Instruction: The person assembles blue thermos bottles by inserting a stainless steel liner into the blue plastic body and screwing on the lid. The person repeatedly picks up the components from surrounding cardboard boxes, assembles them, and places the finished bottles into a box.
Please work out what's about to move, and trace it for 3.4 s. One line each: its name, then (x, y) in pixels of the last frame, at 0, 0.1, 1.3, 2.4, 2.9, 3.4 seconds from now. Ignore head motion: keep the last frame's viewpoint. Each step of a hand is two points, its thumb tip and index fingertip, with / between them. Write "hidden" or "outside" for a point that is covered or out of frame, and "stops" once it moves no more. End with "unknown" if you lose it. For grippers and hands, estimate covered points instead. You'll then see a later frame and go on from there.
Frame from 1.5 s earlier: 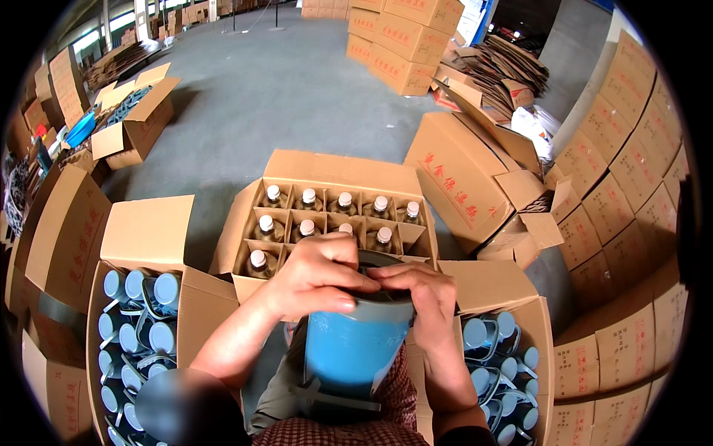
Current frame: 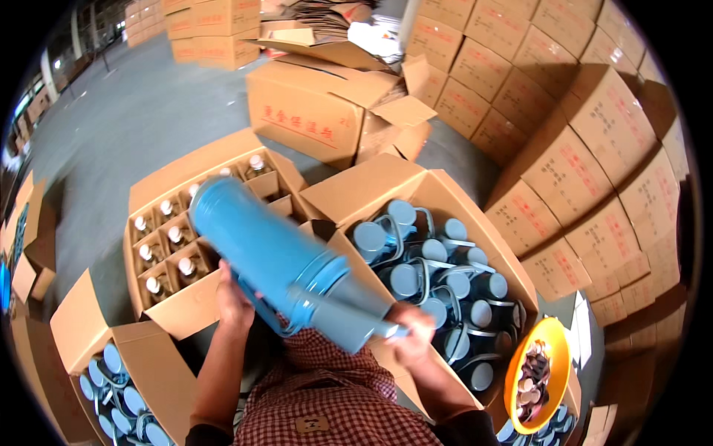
blue thermos bottle: (287, 265) (313, 252) (499, 209) (428, 197) (414, 209) (373, 246)
blue thermos bottle: hidden hidden (403, 223) (403, 223) (428, 182) (256, 292)
left hand: (223, 268)/(244, 263) (244, 249)/(264, 250) (438, 247)/(425, 246) (421, 248)/(414, 238) (368, 219)/(401, 230) (218, 282)/(231, 279)
right hand: (372, 351)/(380, 337) (412, 330)/(412, 318) (565, 262)/(555, 275) (425, 229)/(419, 225) (502, 197)/(526, 199) (278, 348)/(263, 332)

